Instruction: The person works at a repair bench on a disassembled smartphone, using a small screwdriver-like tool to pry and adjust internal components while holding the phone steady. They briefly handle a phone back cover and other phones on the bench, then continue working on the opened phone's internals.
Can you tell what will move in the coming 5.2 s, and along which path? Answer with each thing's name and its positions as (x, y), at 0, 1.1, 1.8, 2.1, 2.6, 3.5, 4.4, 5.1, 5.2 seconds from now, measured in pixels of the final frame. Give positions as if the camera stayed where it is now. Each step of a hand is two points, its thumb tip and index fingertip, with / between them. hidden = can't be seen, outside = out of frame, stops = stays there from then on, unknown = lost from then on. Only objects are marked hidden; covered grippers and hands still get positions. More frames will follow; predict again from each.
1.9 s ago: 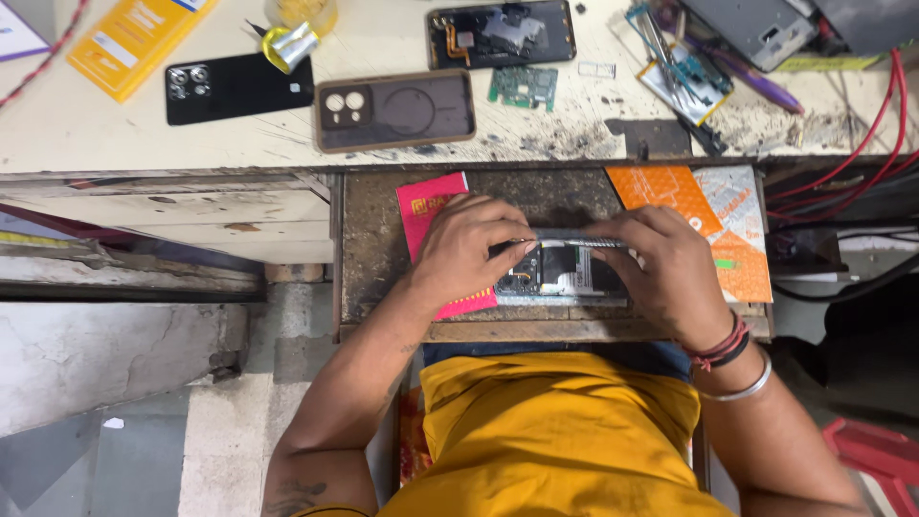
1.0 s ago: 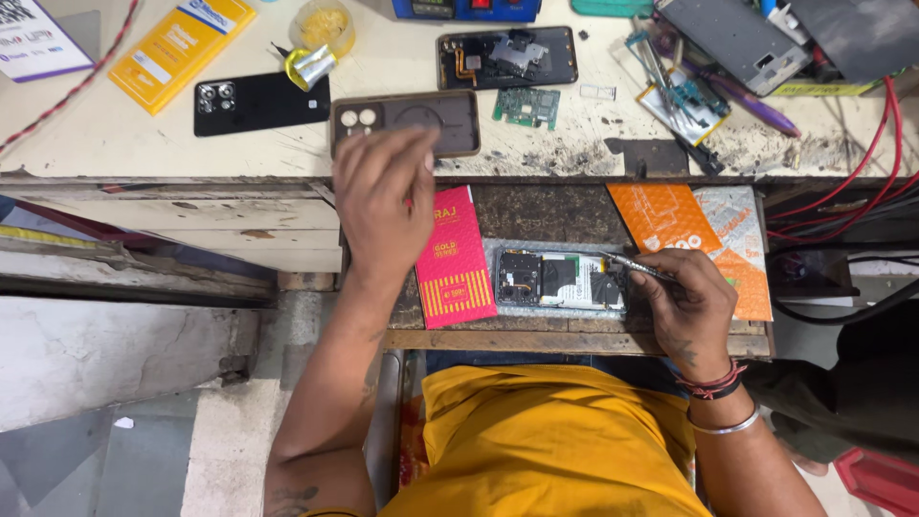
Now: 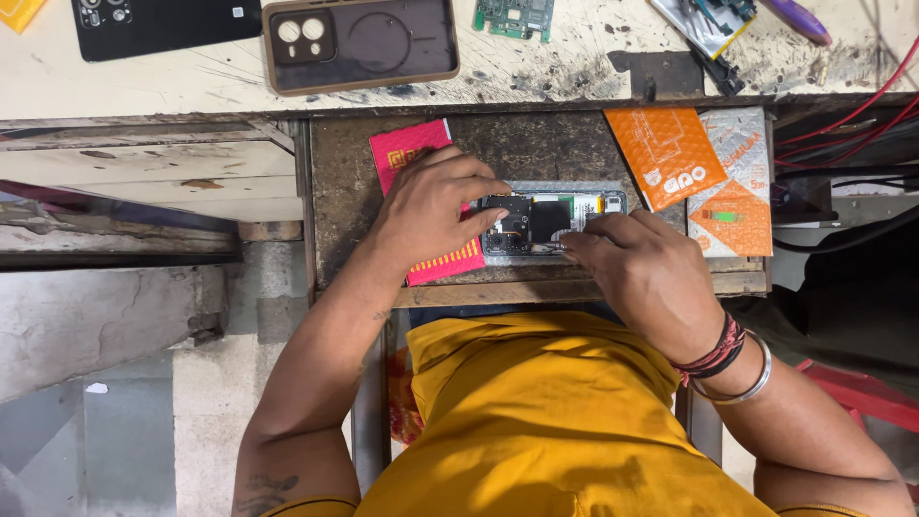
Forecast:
right hand: (592, 263)/(570, 244) (551, 244)/(552, 235) (556, 251)/(555, 241) (544, 252)/(545, 244) (553, 251)/(550, 242) (568, 245)/(570, 240) (539, 252)/(548, 241) (537, 254)/(542, 243) (539, 256)/(540, 243)

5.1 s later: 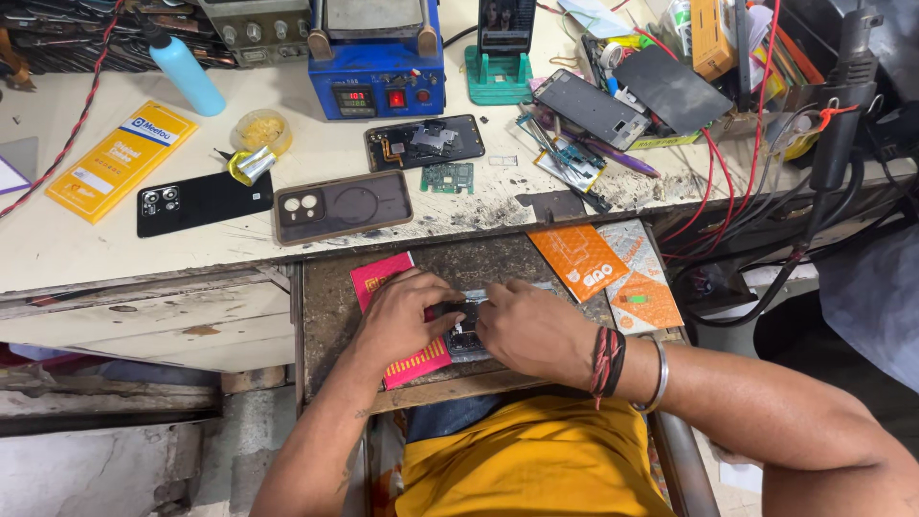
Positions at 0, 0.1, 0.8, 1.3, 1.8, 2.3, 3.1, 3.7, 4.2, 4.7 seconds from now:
thin metal screwdriver-like tool: hidden hidden hidden hidden (503, 326) (506, 315) (498, 291) (498, 294) (498, 291) (489, 295)
left hand: (460, 320)/(458, 299) (459, 321)/(458, 299) (460, 319)/(458, 300) (463, 320)/(461, 303) (473, 349)/(475, 317) (474, 343)/(474, 321) (455, 307)/(455, 302) stops
right hand: (495, 349)/(499, 340) (497, 350)/(497, 339) (503, 348)/(500, 337) (510, 345)/(504, 339) (524, 344)/(508, 336) (527, 321)/(506, 310) (522, 294)/(507, 288) (522, 296)/(508, 289) (515, 291)/(508, 284) (506, 293)/(498, 286)

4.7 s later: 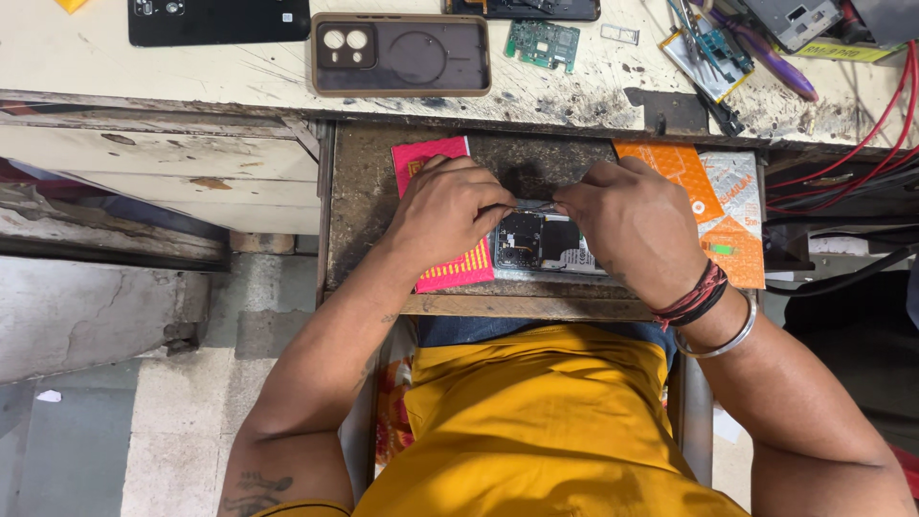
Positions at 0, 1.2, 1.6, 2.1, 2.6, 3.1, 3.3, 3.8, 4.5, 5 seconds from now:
thin metal screwdriver-like tool: (550, 210) hidden hidden hidden hidden hidden hidden hidden (553, 209) (598, 199)
left hand: (506, 214)/(508, 206) (490, 215)/(495, 205) (493, 215)/(500, 201) (491, 214)/(498, 203) (496, 212)/(500, 202) (495, 212)/(499, 202) (494, 213)/(498, 201) (493, 216)/(500, 205) (505, 209)/(508, 198) (516, 186)/(512, 175)
right hand: (573, 211)/(563, 200) (529, 210)/(537, 205) (530, 211)/(533, 204) (532, 210)/(518, 200) (539, 206)/(527, 193) (536, 206)/(530, 195) (532, 207)/(519, 194) (539, 211)/(537, 202) (577, 210)/(552, 198) (605, 209)/(603, 193)

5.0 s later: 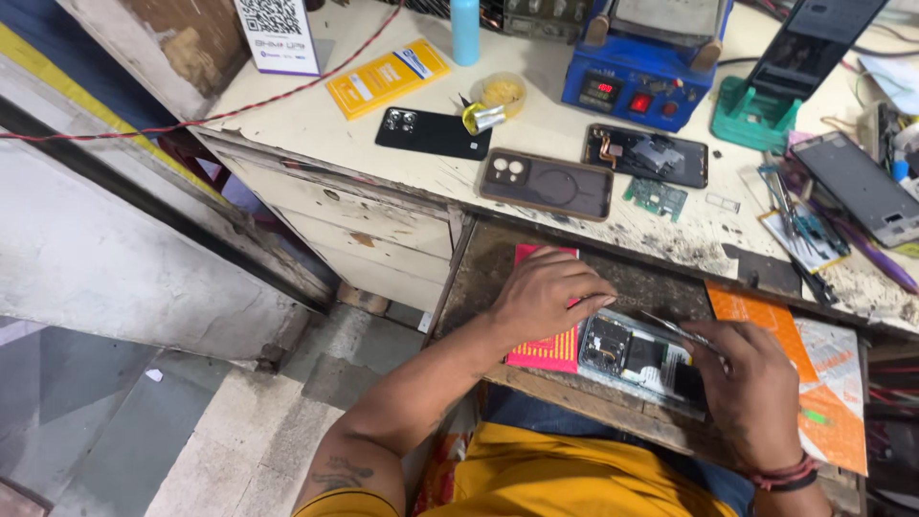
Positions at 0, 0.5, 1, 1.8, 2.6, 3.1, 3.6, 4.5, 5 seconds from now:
thin metal screwdriver-like tool: (685, 333) (686, 346) (675, 346) (625, 343) hidden hidden hidden hidden hidden
left hand: (609, 301)/(608, 291) (558, 173)/(567, 168) (584, 293)/(584, 284) (590, 319)/(590, 312) (569, 318)/(580, 308) stops
right hand: (690, 344)/(690, 329) (686, 356)/(691, 344) (680, 359)/(686, 346) (653, 359)/(632, 341) (597, 338)/(610, 335) (585, 338)/(588, 333) (594, 339)/(593, 328) (597, 341)/(602, 335) (598, 340)/(593, 332)

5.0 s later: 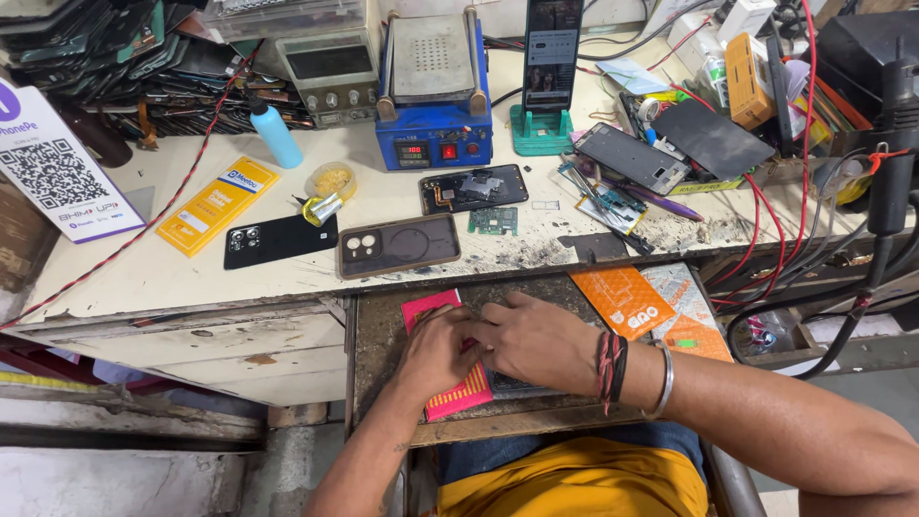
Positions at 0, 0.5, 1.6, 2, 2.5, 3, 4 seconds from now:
left hand: (479, 350)/(483, 335) (484, 353)/(490, 335) (497, 360)/(494, 347) (486, 345)/(496, 340) (483, 350)/(488, 345) (488, 347)/(494, 334) (488, 341)/(492, 334)
right hand: (503, 360)/(498, 354) (510, 358)/(497, 353) (539, 344)/(523, 333) (535, 344)/(522, 337) (507, 357)/(513, 348) (519, 354)/(523, 348) (499, 348)/(494, 344)

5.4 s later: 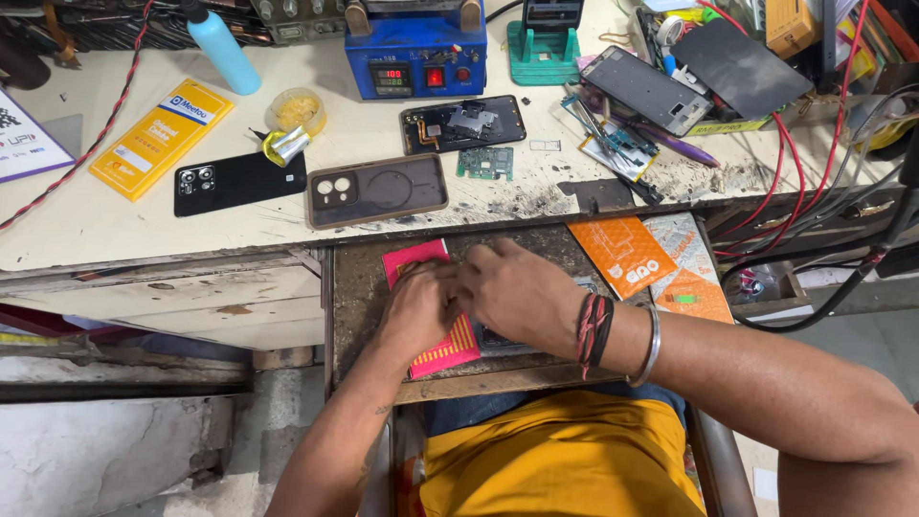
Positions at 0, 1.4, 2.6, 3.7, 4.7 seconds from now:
left hand: (459, 302)/(464, 298) (469, 304)/(481, 294) (481, 299)/(480, 290) (464, 302)/(472, 293) (458, 299)/(468, 294)
right hand: (485, 311)/(491, 302) (500, 308)/(490, 299) (538, 306)/(520, 294) (485, 317)/(491, 311) (484, 311)/(485, 302)

